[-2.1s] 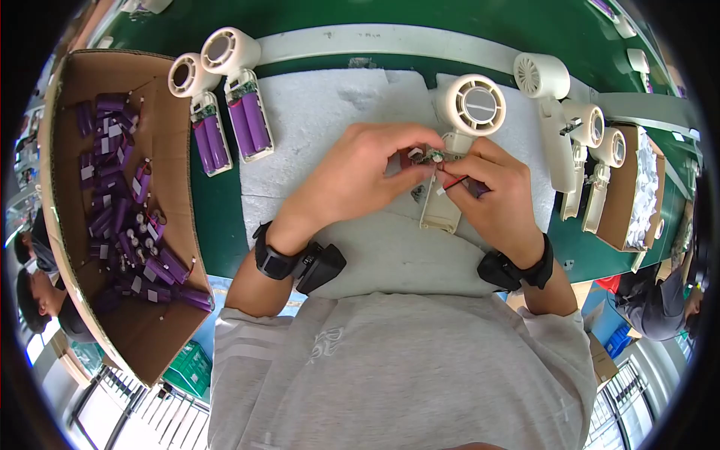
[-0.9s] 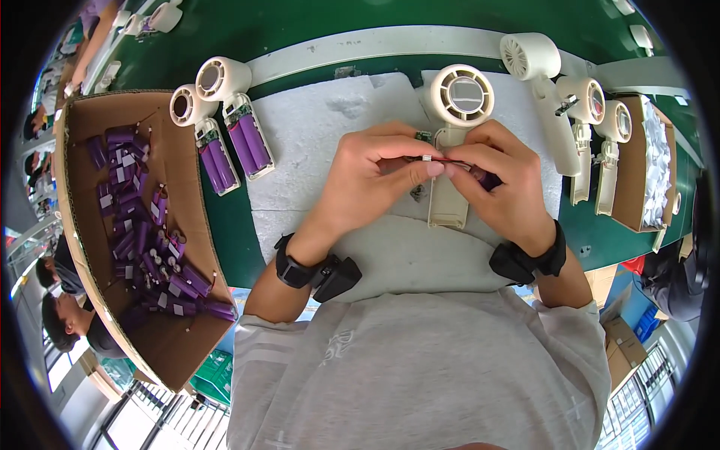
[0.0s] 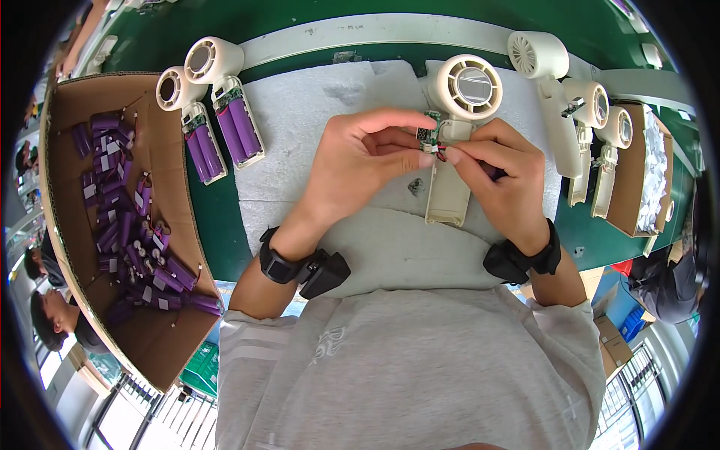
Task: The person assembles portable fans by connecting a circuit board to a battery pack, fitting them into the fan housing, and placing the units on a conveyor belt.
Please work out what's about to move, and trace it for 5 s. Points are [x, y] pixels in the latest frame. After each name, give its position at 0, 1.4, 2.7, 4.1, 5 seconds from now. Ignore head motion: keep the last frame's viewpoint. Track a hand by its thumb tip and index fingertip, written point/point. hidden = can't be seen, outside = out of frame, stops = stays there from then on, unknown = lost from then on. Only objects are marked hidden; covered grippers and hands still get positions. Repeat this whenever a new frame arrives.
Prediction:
white handheld fan housing: [457, 135] [457, 135] [457, 135] [457, 135] [436, 108]
purple battery pack: [493, 170] [489, 167] [495, 167] [493, 169] [489, 153]
small green circuit board: [430, 133] [460, 140] [463, 154] [459, 148] [439, 125]
left hand: [426, 160]/[433, 124] [429, 150]/[443, 134] [430, 152]/[462, 135] [437, 162]/[463, 142] [423, 136]/[441, 114]
right hand: [451, 153]/[452, 147] [455, 150]/[457, 118] [468, 153]/[480, 123] [509, 187]/[516, 181] [514, 152]/[513, 100]

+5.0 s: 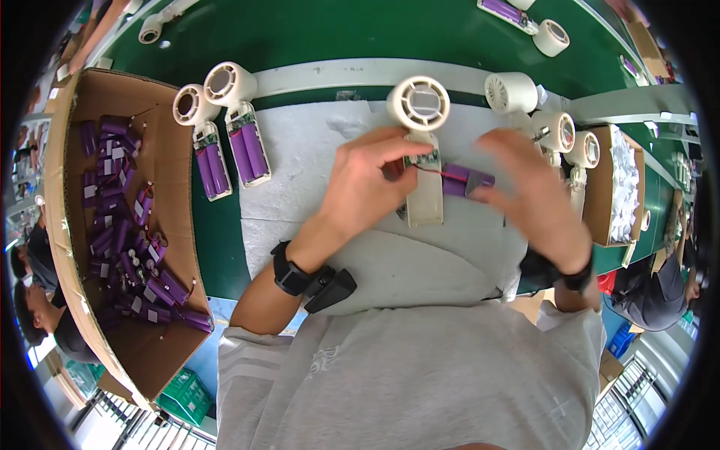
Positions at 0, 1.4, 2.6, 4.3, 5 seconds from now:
white handheld fan housing: [422, 144] [420, 146] [402, 135] [283, 104] [283, 104]
purple battery pack: [467, 182] [423, 199] [408, 186] [294, 135] [294, 135]
white handheld fan housing: hidden hidden hidden outside [525, 127]
white handheld fan housing: [164, 18] hidden hidden outside [495, 145]
small green circuit board: [424, 159] [426, 156] [402, 147] [282, 104] [282, 104]
small green circuit board: hidden hidden hidden outside [539, 177]
left hand: [409, 169]/[425, 149] [405, 164]/[429, 143] [402, 181]/[416, 137] outside [495, 195]/[503, 188]
right hand: [489, 181]/[487, 135] [437, 230]/[425, 185] [418, 212]/[403, 161] [560, 7]/outside [528, 198]/[537, 121]

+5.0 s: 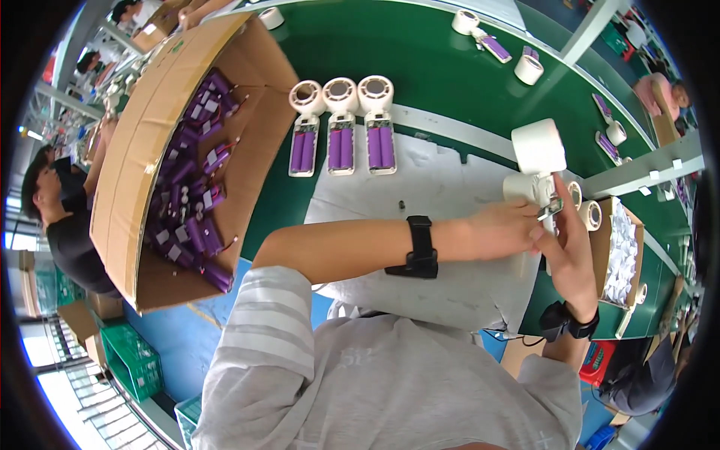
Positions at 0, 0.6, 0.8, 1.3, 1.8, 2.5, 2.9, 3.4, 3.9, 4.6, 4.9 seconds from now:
white handheld fan housing: [544, 180] [462, 224] [462, 225] [463, 218] stops
white handheld fan housing: [522, 197] [522, 218] stops
purple battery pack: hidden hidden hidden [492, 245] [473, 255] [468, 261] [471, 260] [476, 258] [481, 256] [477, 254] [476, 249]
small green circuit board: [550, 209] [438, 232] [438, 232] [435, 235] [433, 238] [443, 225] [433, 223] [421, 221] [437, 231] [444, 235] [449, 227]
left hand: [515, 242]/[523, 238] [242, 139]/[231, 132] [234, 131]/[233, 135] [471, 252]/[479, 234] [434, 252]/[444, 230] [429, 243]/[450, 235] [433, 246]/[438, 233] [417, 245]/[429, 228] [431, 243]/[449, 218] [432, 241]/[450, 222] [431, 239]/[456, 217]
right hand: [541, 231]/[554, 177] [460, 249]/[474, 208] [462, 246]/[475, 212] [466, 239]/[483, 220] [453, 245]/[459, 236] [451, 257]/[453, 247] [450, 255]/[455, 242] [439, 250]/[442, 238] [454, 251]/[455, 241] stops

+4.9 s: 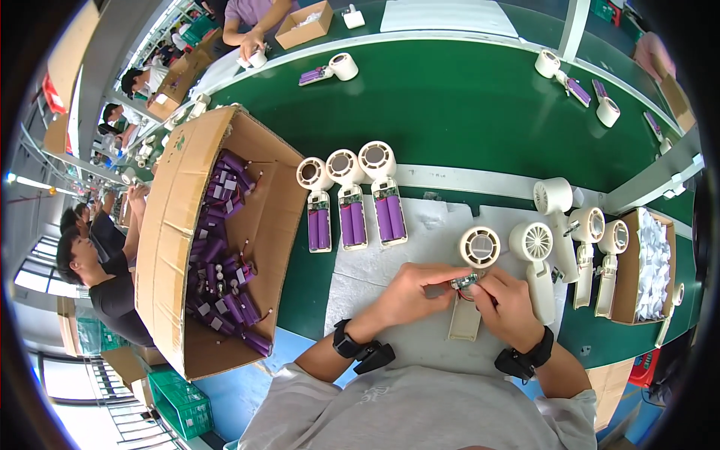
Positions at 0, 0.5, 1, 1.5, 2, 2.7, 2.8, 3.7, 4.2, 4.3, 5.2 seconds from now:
small green circuit board: [465, 281] [470, 282] [469, 287] [468, 289] [468, 287] [475, 287] [478, 288] [465, 288] stops
right hand: [470, 300]/[472, 291] [464, 291]/[474, 271] [464, 294]/[469, 275] [477, 299]/[477, 284] [478, 295]/[477, 283] [479, 302]/[491, 287] [484, 301]/[495, 286] [501, 326]/[503, 318] [500, 324]/[502, 314] [500, 324]/[502, 315] [501, 314]/[504, 303]

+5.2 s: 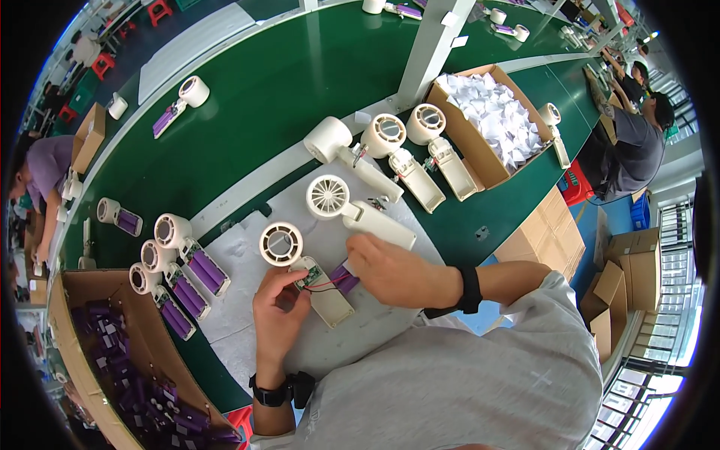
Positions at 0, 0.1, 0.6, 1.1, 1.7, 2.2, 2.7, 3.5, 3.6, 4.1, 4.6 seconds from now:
purple battery pack: [344, 278] [346, 275] [346, 276] [345, 277] [355, 268] [355, 268] [355, 268] [361, 270] [362, 270] [365, 271] [371, 295]
white fan with purple batteries: hidden hidden hidden hidden [506, 24] hidden hidden [198, 353] [198, 354] [208, 358] [208, 358]
small green circuit board: [309, 276] [309, 275] [312, 275] [312, 278] [312, 281] [327, 282] [316, 276] [316, 259] [316, 260] [314, 264] [322, 273]
right hand: [364, 271]/[359, 261] [365, 271]/[361, 260] [366, 277]/[362, 266] [371, 263]/[363, 255] [497, 2]/outside [398, 64]/[387, 58] [465, 11]/outside [238, 345]/[204, 340] [241, 345]/[208, 342] [376, 271]/[341, 258] [399, 325]/[348, 277]

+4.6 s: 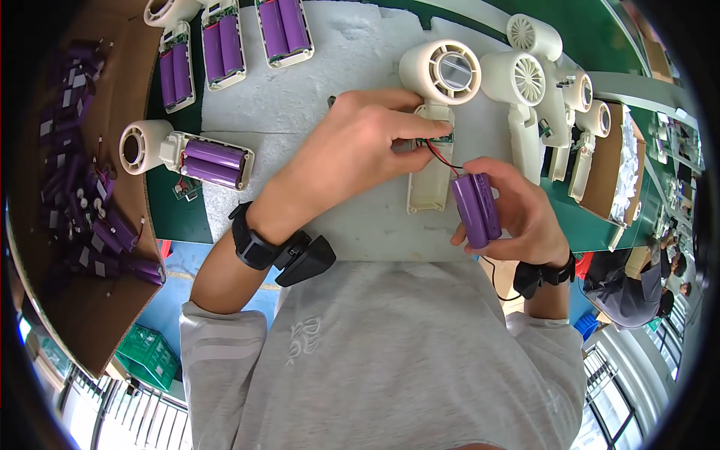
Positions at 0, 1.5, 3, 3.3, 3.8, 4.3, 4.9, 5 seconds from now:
white handheld fan housing: [435, 121] [433, 115] [436, 117] [435, 122] [428, 29] outside outside outside
purple battery pack: [476, 208] [433, 186] [428, 183] [428, 183] [459, 67] outside outside outside
left hand: [420, 149]/[442, 127] [416, 151]/[440, 131] [421, 171]/[442, 131] [422, 173]/[445, 135] [444, 118]/[435, 57] [221, 174]/[179, 158] [220, 168]/[191, 142] [217, 171]/[188, 145]
right hand: [477, 262]/[459, 168] [436, 221]/[434, 172] [427, 223]/[431, 159] [422, 228]/[433, 159] [467, 111]/[456, 35] outside outside [465, 21]/outside

